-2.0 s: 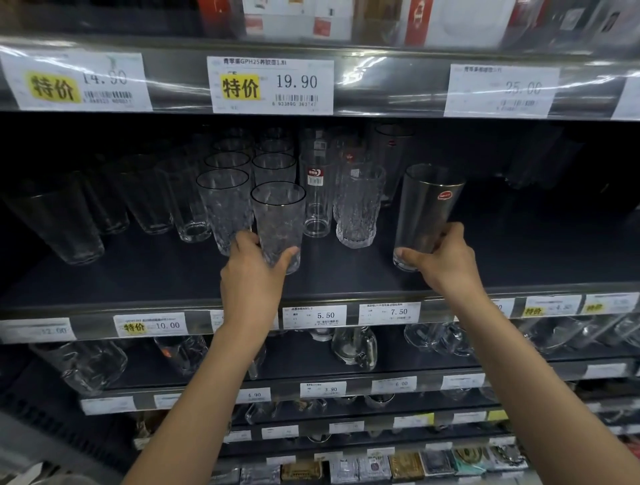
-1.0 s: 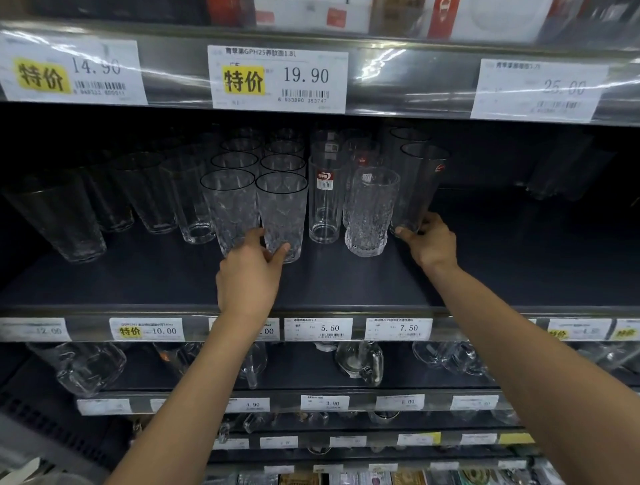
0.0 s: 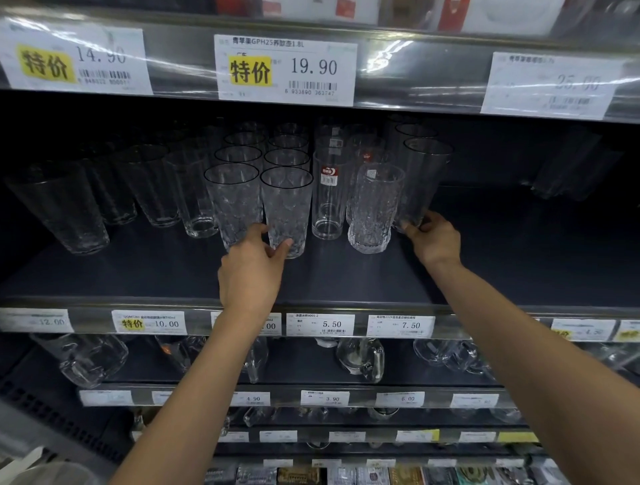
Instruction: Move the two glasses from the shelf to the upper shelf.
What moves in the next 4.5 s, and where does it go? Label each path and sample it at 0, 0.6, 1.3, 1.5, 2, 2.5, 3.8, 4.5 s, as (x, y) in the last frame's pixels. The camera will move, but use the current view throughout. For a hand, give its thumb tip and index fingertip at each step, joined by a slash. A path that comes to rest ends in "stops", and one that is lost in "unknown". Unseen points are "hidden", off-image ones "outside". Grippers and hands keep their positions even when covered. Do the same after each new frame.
tall hammered glass with gold rim: hidden hidden hidden hidden (585, 169) (585, 169) (575, 155) (635, 195)
tapered hammered glass with gold rim: hidden hidden hidden hidden (615, 174) (615, 174) (608, 165) outside
left hand: (288, 235)/(265, 225) (280, 251)/(280, 254) outside outside outside outside (588, 175)/(536, 172) (639, 206)/(598, 202)
right hand: (405, 220)/(419, 215) (411, 263)/(418, 255) outside outside outside outside (600, 183)/(599, 173) outside/(628, 203)

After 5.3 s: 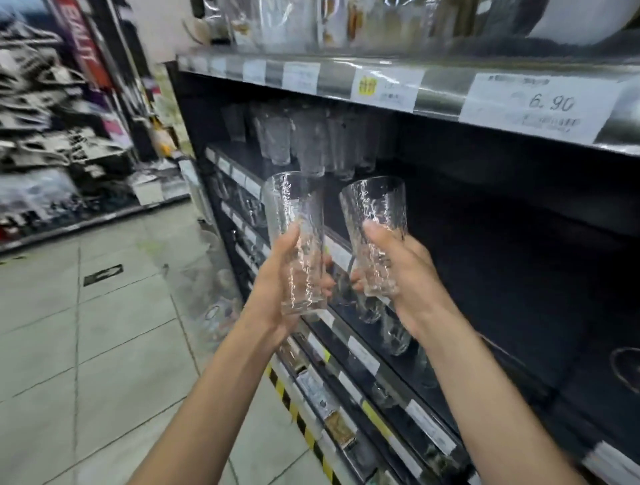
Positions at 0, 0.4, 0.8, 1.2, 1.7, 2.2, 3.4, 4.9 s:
tall hammered glass with gold rim: (297, 241) (116, 273) (38, 253) (28, 218) (88, 166) (164, 133) (194, 123) (187, 124)
tapered hammered glass with gold rim: (377, 234) (240, 254) (150, 236) (129, 212) (154, 172) (209, 138) (243, 128) (246, 126)
left hand: (304, 226)/(332, 249) (137, 260)/(167, 264) (54, 247)/(77, 248) (41, 211)/(63, 220) (101, 164)/(110, 169) (168, 131)/(183, 147) (197, 123)/(215, 137) (191, 126)/(208, 137)
right hand: (364, 225)/(361, 232) (217, 244)/(223, 247) (125, 229)/(135, 236) (108, 204)/(117, 212) (137, 159)/(147, 168) (193, 126)/(209, 135) (229, 128)/(244, 124) (230, 129)/(248, 128)

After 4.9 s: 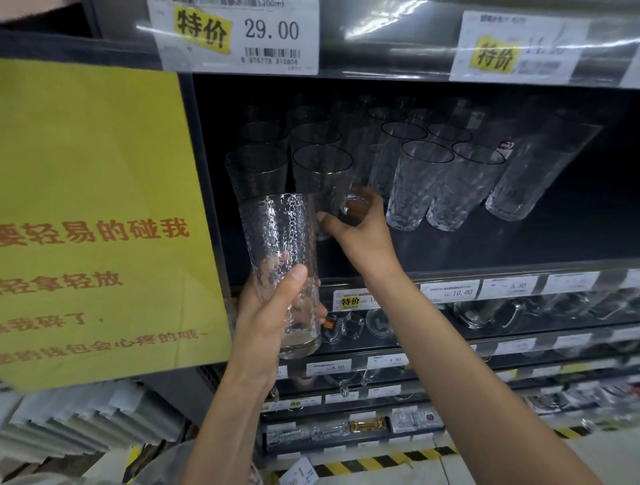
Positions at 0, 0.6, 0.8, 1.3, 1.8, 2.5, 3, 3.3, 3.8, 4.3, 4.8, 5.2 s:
tall hammered glass with gold rim: (284, 274) (481, 261) (587, 266) outside outside outside (617, 184) (609, 177) (602, 176) stops
left hand: (308, 271)/(310, 266) (514, 255)/(474, 256) (614, 262)/(568, 261) outside outside outside/(597, 196) (619, 214)/(574, 206) (607, 208)/(569, 205) (599, 207)/(564, 203) (601, 209)/(565, 197) (598, 212)/(555, 201) (586, 221)/(569, 216)
right hand: (324, 214)/(355, 191) (549, 269)/(552, 262) (606, 266)/(605, 260) outside/(639, 240) outside/(631, 237) outside/(633, 236) outside/(633, 238) outside/(635, 233) outside/(636, 233) outside/(634, 234) outside/(637, 231) outside

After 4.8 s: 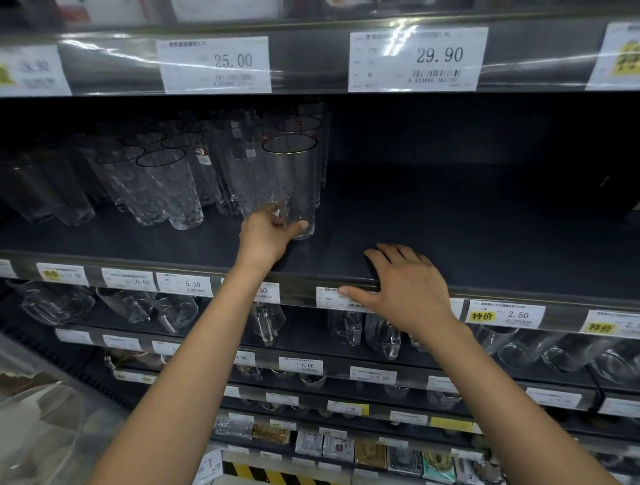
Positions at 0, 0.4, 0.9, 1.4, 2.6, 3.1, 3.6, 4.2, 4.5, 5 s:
tall hammered glass with gold rim: (293, 185) (295, 184) (295, 184) (295, 184) (299, 188) (302, 189) stops
left hand: (306, 222)/(280, 208) (263, 228)/(259, 222) (216, 211)/(212, 207) (201, 161)/(204, 155) (244, 167)/(255, 143) (236, 169)/(264, 141) (238, 179)/(261, 156) (242, 182)/(258, 158) stops
right hand: (343, 285)/(368, 249) (335, 265)/(358, 244) (233, 231)/(254, 221) (258, 165)/(275, 180) (278, 216)/(307, 199) (277, 215)/(305, 202) (283, 220)/(305, 196) (278, 222)/(305, 202) stops

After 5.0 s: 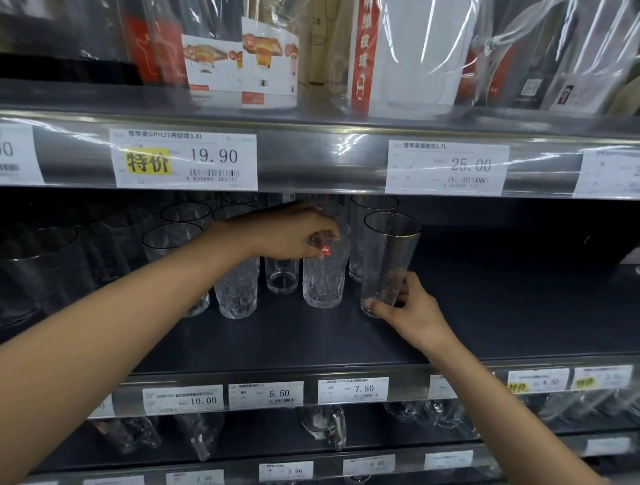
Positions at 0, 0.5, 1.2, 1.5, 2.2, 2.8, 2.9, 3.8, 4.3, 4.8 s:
black-rimmed patterned glass: (235, 278) (235, 278) (235, 278) (235, 278) (235, 278) (235, 278) (195, 276) (213, 272) (204, 272) (212, 272)
tall hammered glass with gold rim: (386, 262) (385, 263) (386, 263) (386, 262) (383, 283) stops
black-rimmed patterned glass: (180, 260) (180, 260) (180, 260) (180, 260) (180, 260) (180, 260) (172, 272) (179, 271) (178, 273) (174, 274)
left hand: (323, 257)/(335, 237) (315, 259)/(323, 235) (318, 256)/(325, 237) (310, 242)/(318, 226) (217, 266)/(222, 248) (172, 223)/(190, 213) (174, 232)/(187, 220) (181, 237)/(186, 234) (182, 241)/(186, 233) (175, 229)/(180, 225)
right hand: (366, 302)/(385, 278) (366, 302)/(384, 276) (366, 302)/(385, 277) (365, 304)/(387, 278) (278, 230)/(285, 211) (229, 224)/(234, 219) (223, 234)/(234, 224) (232, 239)/(244, 231) (231, 239)/(232, 234) (232, 235)/(231, 226)

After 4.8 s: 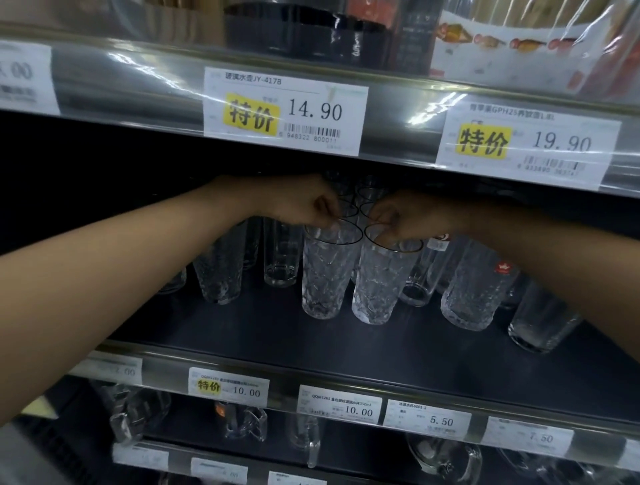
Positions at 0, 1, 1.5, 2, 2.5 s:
black-rimmed patterned glass: (383, 273) (371, 284) stops
left hand: (332, 221)/(331, 218) (200, 205)/(200, 192) (172, 207)/(179, 213) (173, 214)/(177, 214) (179, 205)/(168, 211)
right hand: (384, 235)/(380, 226) (271, 204)/(266, 189) (213, 225)/(222, 217) (226, 230)/(229, 222) (221, 221)/(233, 215)

